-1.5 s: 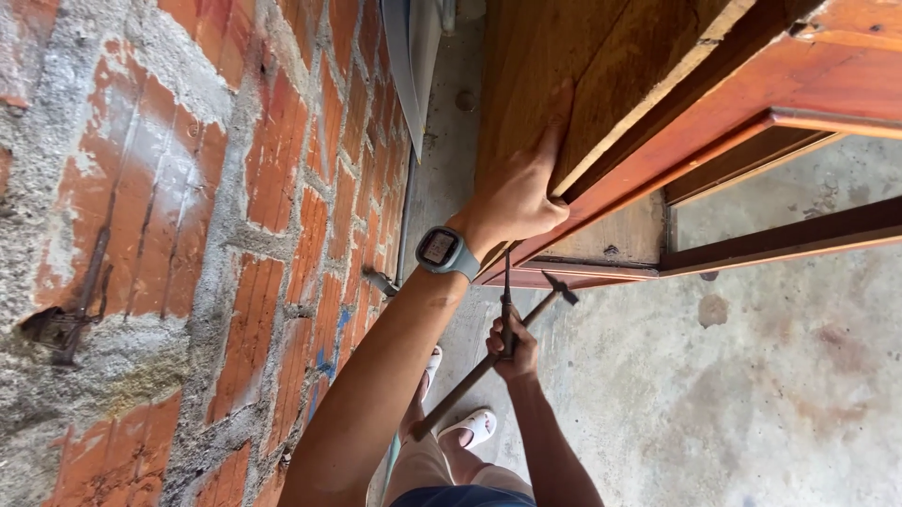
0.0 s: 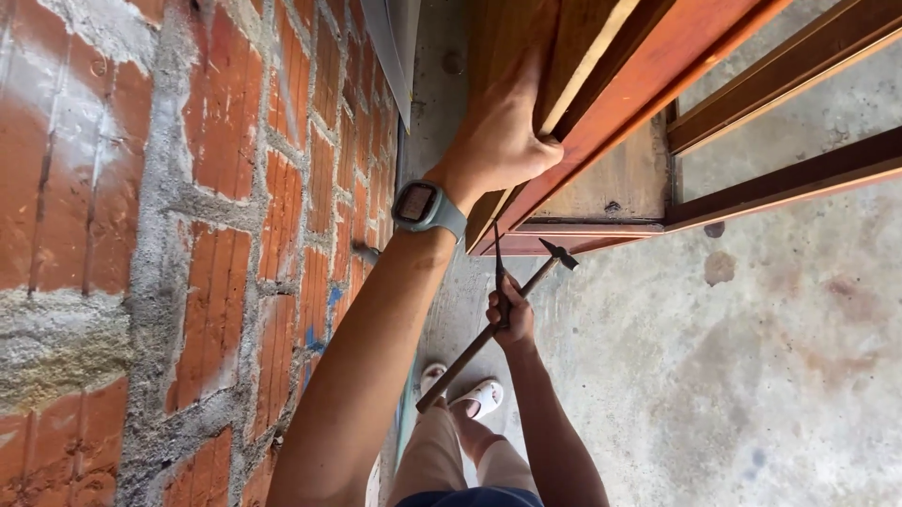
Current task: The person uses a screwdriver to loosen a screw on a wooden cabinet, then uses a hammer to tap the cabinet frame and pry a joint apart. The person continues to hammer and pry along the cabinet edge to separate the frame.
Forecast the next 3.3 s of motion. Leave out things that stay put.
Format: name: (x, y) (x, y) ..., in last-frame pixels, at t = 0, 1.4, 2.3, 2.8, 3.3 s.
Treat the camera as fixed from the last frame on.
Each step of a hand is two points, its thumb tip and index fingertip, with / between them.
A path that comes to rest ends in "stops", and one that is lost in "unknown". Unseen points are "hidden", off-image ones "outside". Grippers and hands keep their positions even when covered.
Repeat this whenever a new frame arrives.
hammer with wooden handle: (496, 324) (518, 272) (514, 293) (518, 365) (523, 331)
screwdriver with dark wooden handle: (500, 279) (495, 275) (507, 256) (512, 260) (510, 264)
left hand: (548, 138)/(550, 31) (492, 274)/(507, 275) (498, 252)/(508, 258) stops
right hand: (503, 279)/(499, 270) (501, 269)/(501, 272) (504, 306)/(511, 311) (499, 350)/(496, 350) (516, 333)/(511, 336)

